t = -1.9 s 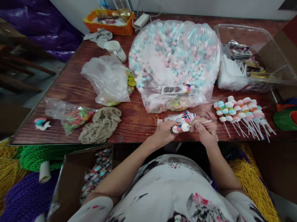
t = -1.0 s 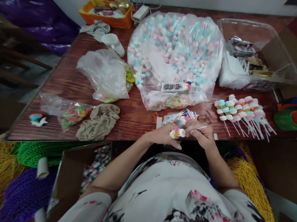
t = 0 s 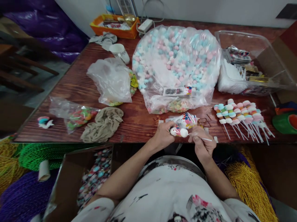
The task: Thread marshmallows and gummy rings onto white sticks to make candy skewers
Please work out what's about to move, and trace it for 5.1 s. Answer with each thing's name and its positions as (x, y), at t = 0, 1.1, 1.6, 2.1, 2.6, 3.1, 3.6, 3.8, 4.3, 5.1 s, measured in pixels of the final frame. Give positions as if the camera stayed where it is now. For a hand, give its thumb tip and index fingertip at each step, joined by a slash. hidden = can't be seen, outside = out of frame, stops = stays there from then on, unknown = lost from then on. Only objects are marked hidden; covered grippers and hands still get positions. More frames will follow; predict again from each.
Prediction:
marshmallow candy skewer: (183, 133) (181, 134) (177, 137) (173, 135) (166, 145) (163, 152) (160, 158) (165, 154) (177, 146) (164, 150)
clear printed candy wrapper: (175, 131) (179, 136) (177, 138) (173, 137) (165, 147) (162, 153) (159, 158) (164, 155) (176, 148) (163, 152)
left hand: (177, 135)/(174, 134) (185, 139)/(186, 139) (182, 134)/(180, 137) (175, 128)/(177, 130) (175, 138)/(173, 142) (173, 147)/(171, 150) (177, 155)/(173, 158) (175, 150)/(174, 155) (184, 143)/(183, 143) (172, 137)/(173, 139)
right hand: (195, 139)/(190, 137) (195, 129)/(193, 131) (184, 131)/(181, 132) (179, 130)/(179, 133) (180, 133)/(175, 131) (176, 144)/(178, 147) (179, 150)/(179, 153) (186, 143)/(185, 144) (212, 125)/(211, 126) (179, 144)/(177, 146)

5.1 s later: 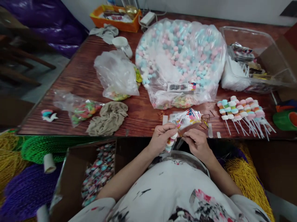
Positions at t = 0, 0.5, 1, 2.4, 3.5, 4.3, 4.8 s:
marshmallow candy skewer: (170, 142) (174, 138) (174, 140) (166, 164) (172, 134) (102, 169) hidden
clear printed candy wrapper: (169, 144) (174, 140) (173, 142) (163, 163) (172, 137) (99, 171) hidden
gold twist tie: (181, 134) (178, 128) (180, 130) hidden (174, 125) hidden hidden
left hand: (178, 130)/(178, 133) (180, 131)/(180, 135) (181, 133)/(182, 136) (175, 173)/(177, 168) (176, 134)/(177, 115) (102, 170)/(112, 170) (188, 124)/(188, 122)
right hand: (184, 137)/(183, 139) (185, 135)/(177, 131) (185, 134)/(182, 126) (180, 169)/(180, 169) (177, 129)/(176, 133) (157, 156)/(155, 151) (236, 128)/(232, 125)

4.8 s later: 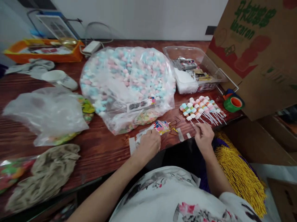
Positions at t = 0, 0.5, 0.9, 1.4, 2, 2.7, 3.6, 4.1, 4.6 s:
marshmallow candy skewer: hidden (213, 106) (210, 101) (192, 127) (190, 127) (182, 129) (154, 133) (158, 134) (157, 142)
clear printed candy wrapper: (157, 129) (157, 129) (157, 129) (157, 129) (154, 130) (153, 132) (152, 138) (149, 141) (150, 149)
left hand: (157, 140)/(158, 137) (153, 140)/(156, 136) (154, 141)/(155, 141) (156, 142)/(155, 137) (151, 138)/(153, 138) (148, 137)/(147, 141) (150, 140)/(152, 140) (156, 145)/(154, 143) (163, 158)/(157, 153)
right hand: (197, 127)/(194, 125) (219, 113)/(221, 113) (218, 110)/(218, 110) (204, 128)/(204, 128) (194, 127)/(193, 129) (198, 124)/(199, 126) (164, 132)/(162, 132) (169, 126)/(172, 125) (167, 133)/(170, 132)

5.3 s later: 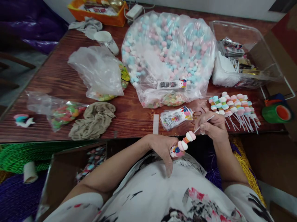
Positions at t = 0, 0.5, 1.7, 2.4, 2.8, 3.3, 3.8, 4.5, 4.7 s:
marshmallow candy skewer: (186, 142) (183, 132) (164, 128) (167, 129) (167, 129) (165, 133) (165, 137) (159, 139) (159, 138)
clear printed candy wrapper: (176, 152) (175, 136) (157, 133) (159, 135) (159, 135) (162, 137) (160, 138) (158, 139) (157, 139)
left hand: (171, 179)/(171, 156) (184, 143)/(179, 139) (165, 146)/(161, 137) (165, 148)/(166, 125) (168, 143)/(164, 139) (171, 146)/(168, 139) (168, 145)/(161, 141) (171, 148)/(164, 143) (169, 144)/(164, 144)
right hand: (201, 126)/(203, 125) (200, 129)/(203, 129) (175, 117)/(176, 119) (178, 117)/(178, 121) (178, 124)/(177, 123) (167, 128)/(170, 131) (170, 131)/(173, 137) (166, 132)/(164, 135) (158, 137)/(158, 142)

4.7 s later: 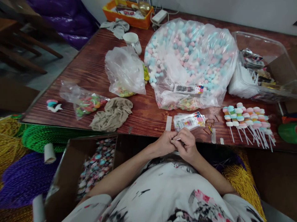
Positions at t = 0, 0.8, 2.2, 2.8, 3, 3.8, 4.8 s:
left hand: (183, 147)/(178, 146) (178, 127)/(178, 128) (180, 144)/(181, 144) (180, 135)/(175, 141) (182, 137)/(178, 142) (180, 131)/(177, 136) (182, 132)/(180, 139)
right hand: (175, 139)/(174, 144) (178, 134)/(179, 129) (182, 141)/(184, 147) (222, 119)/(219, 120) (221, 121)/(217, 121) (184, 134)/(184, 137) (186, 138)/(178, 134)

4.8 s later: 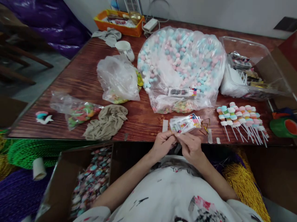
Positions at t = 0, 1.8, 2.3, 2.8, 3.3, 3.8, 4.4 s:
marshmallow candy skewer: hidden (163, 172) (176, 141) (167, 152) (142, 159) hidden hidden
clear printed candy wrapper: hidden (159, 171) (177, 143) (168, 158) (142, 159) hidden hidden
gold twist tie: (175, 134) hidden (175, 130) (162, 135) hidden hidden hidden
left hand: (179, 136)/(177, 143) (170, 181)/(170, 180) (180, 166)/(176, 167) (164, 142)/(168, 120) (130, 157)/(138, 152) unknown
right hand: (182, 141)/(174, 138) (175, 178)/(174, 175) (180, 134)/(177, 139) (170, 136)/(164, 137) (135, 161)/(139, 160) (193, 134)/(189, 134) (238, 129)/(237, 128)

